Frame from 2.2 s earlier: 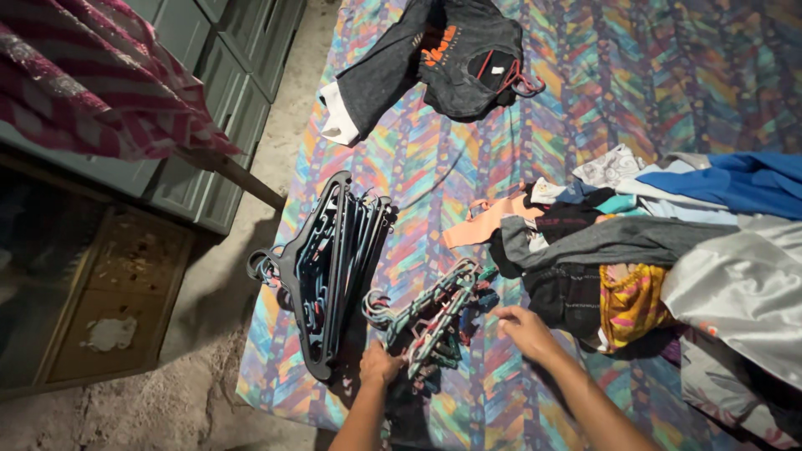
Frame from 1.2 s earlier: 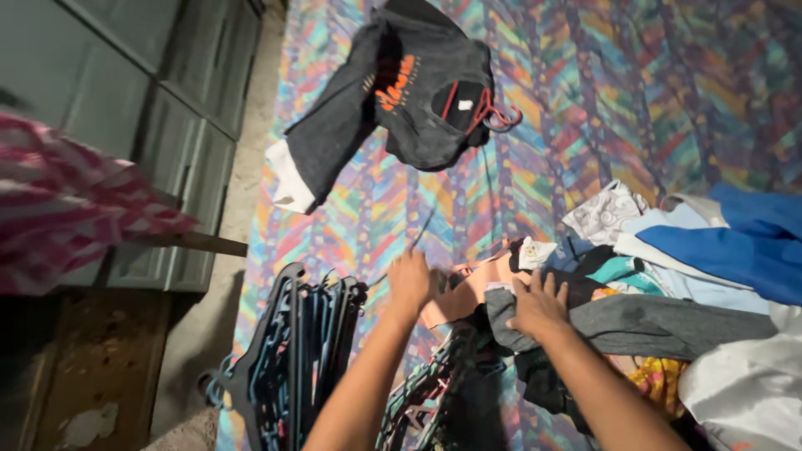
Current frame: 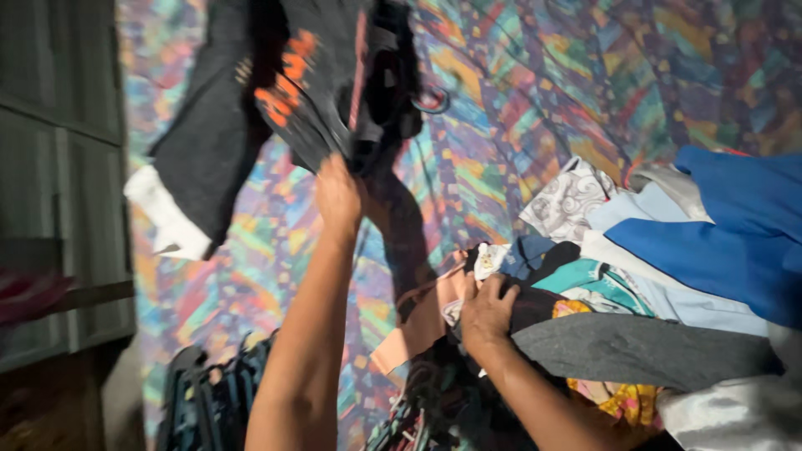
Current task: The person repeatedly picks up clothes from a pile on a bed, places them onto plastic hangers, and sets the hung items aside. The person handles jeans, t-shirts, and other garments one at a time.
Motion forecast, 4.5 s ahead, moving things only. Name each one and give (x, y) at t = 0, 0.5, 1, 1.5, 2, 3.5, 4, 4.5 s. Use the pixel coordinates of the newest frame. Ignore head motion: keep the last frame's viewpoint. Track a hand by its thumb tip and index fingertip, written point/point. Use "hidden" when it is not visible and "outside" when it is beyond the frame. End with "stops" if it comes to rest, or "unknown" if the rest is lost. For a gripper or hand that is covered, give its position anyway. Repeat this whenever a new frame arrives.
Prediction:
dark gray T-shirt with orange print: (282, 94) (339, 223) outside outside outside outside (450, 429) (450, 429)
red plastic hanger: (363, 75) (458, 247) outside outside outside outside outside outside
left hand: (349, 173)/(345, 166) (442, 414)/(425, 394) outside outside outside outside outside outside
right hand: (475, 302)/(474, 274) (471, 344)/(469, 319) outside outside outside unknown

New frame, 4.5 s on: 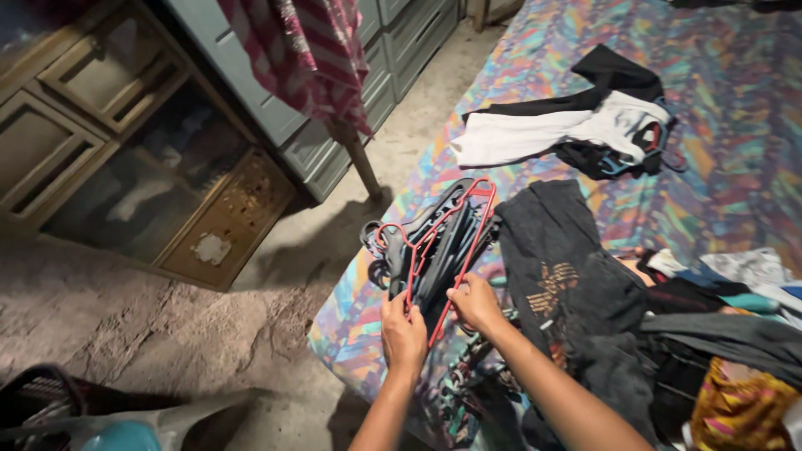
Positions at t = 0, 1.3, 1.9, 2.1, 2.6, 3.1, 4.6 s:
dark gray T-shirt with orange print: (583, 301) (583, 301) (595, 347) (632, 383) outside outside outside
red plastic hanger: (445, 253) (421, 250) (411, 240) stops
left hand: (415, 307)/(406, 291) (442, 290)/(435, 272) (549, 336)/(559, 365) (587, 297)/(609, 314) outside outside (586, 216)/(580, 212)
right hand: (450, 291)/(454, 284) (519, 316)/(549, 290) (697, 450)/(670, 399) outside outside outside (628, 273)/(651, 254)

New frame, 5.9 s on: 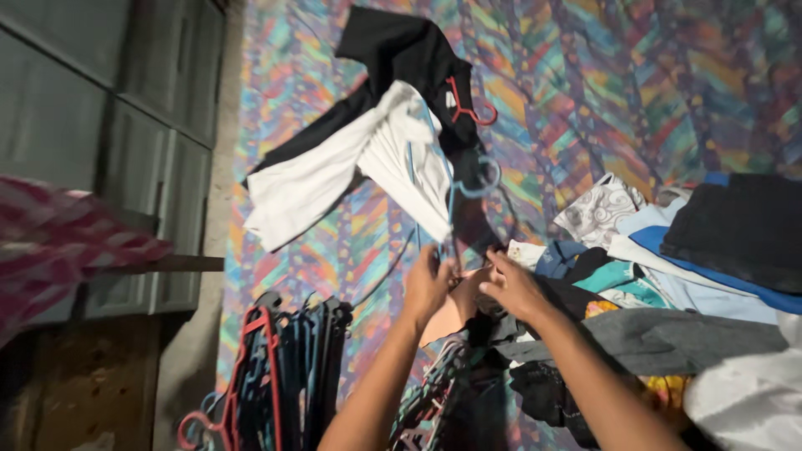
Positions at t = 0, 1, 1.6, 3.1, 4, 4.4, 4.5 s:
white sleeveless garment: (376, 157) outside outside (408, 360) (380, 338) stops
blue plastic hanger: (436, 182) outside outside outside outside outside outside
left hand: (451, 261)/(438, 243) outside outside outside outside outside outside
right hand: (484, 288)/(489, 253) outside outside outside outside outside outside

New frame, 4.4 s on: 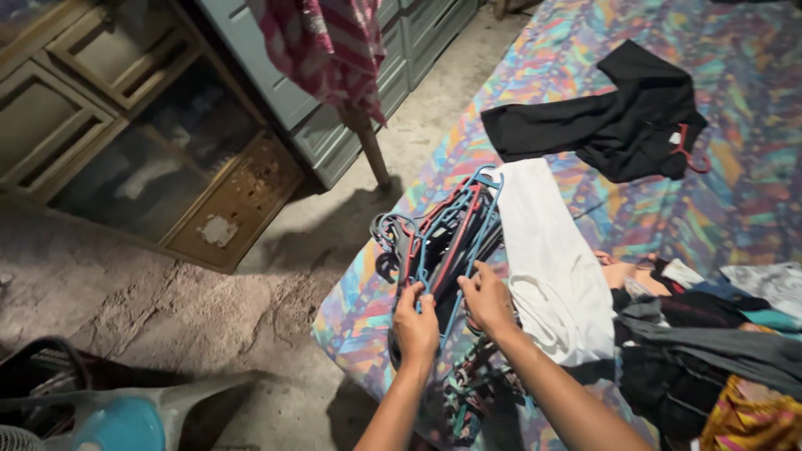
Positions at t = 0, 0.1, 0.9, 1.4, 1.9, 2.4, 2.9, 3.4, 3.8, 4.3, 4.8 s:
white sleeveless garment: (558, 263) (558, 263) (558, 263) (544, 258) (622, 352) outside outside stops
blue plastic hanger: (454, 251) (450, 247) (439, 258) (428, 264) (405, 250) stops
black short-sleeved garment: (620, 119) (620, 119) (620, 119) (620, 119) (620, 119) (620, 119) (620, 119) (620, 119) (620, 119) (620, 119) (632, 139)
red plastic hanger: (682, 143) (682, 143) (682, 143) (682, 143) (682, 143) (682, 143) (682, 143) (682, 143) (682, 143) (682, 143) (701, 158)
left hand: (427, 294)/(420, 284) (421, 286)/(415, 278) (418, 277)/(408, 267) (451, 286)/(448, 277) (594, 285)/(620, 296) outside outside (668, 311)/(655, 300) (603, 248)/(594, 243) (608, 214)/(600, 214) (625, 180)/(621, 190)
right hand: (462, 277)/(475, 262) (454, 268)/(465, 256) (466, 270)/(482, 251) (578, 320)/(587, 314) outside/(790, 397) outside outside outside (675, 305)/(694, 284) (645, 274)/(662, 257) (636, 274)/(651, 261)

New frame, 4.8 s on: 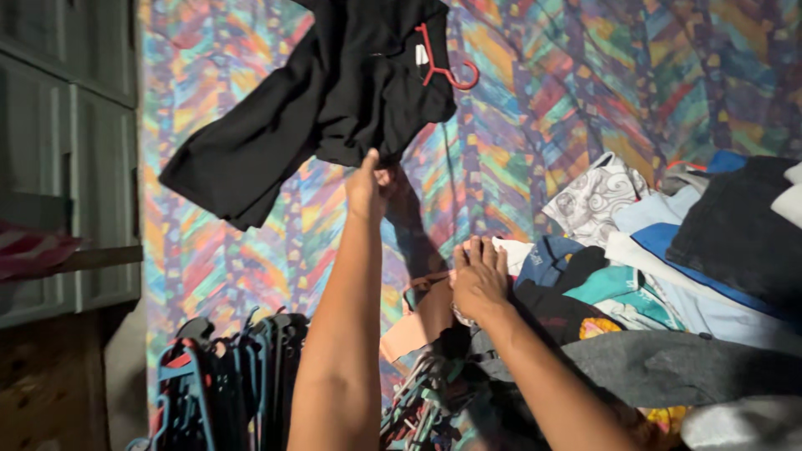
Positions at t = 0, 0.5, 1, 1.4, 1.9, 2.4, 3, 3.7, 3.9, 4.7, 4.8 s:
black short-sleeved garment: (338, 100) (356, 134) (449, 337) outside outside outside outside (491, 409) stops
red plastic hanger: (431, 60) (455, 130) (584, 375) outside outside outside outside outside outside outside outside
left hand: (373, 154)/(379, 170) (408, 206)/(409, 218) outside outside outside outside outside outside outside outside outside
right hand: (454, 279)/(460, 245) (473, 261)/(475, 243) (574, 389)/(560, 375) outside outside outside outside outside outside outside outside

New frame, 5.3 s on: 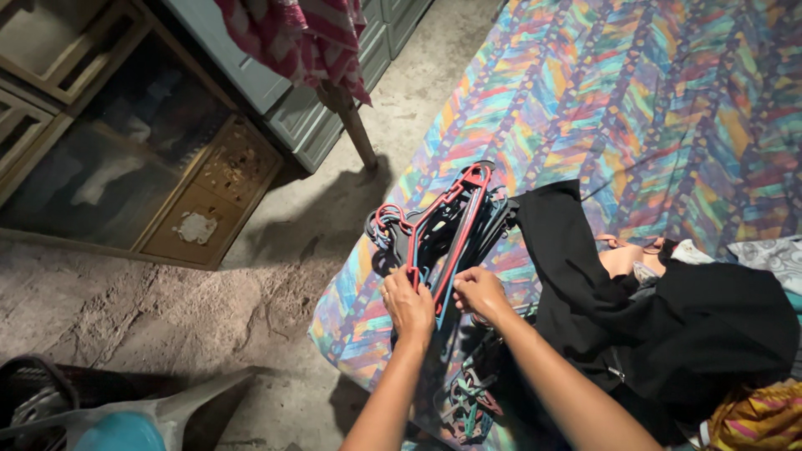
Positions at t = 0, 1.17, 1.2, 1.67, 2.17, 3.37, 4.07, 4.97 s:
black short-sleeved garment: (645, 319) (645, 355) (650, 357) outside outside outside hidden hidden
bunch of pastel clip hangers: (474, 395) (474, 395) (474, 395) (474, 395) (474, 395) (540, 344) (526, 325) (532, 342)
left hand: (421, 286)/(406, 266) (573, 406)/(553, 371) (579, 410)/(558, 371) (665, 393)/(637, 339) outside (495, 363)/(480, 347) (461, 351)/(458, 338) (486, 355)/(486, 355)
right hand: (457, 281)/(457, 282) (666, 445)/outside (663, 444)/outside outside unknown

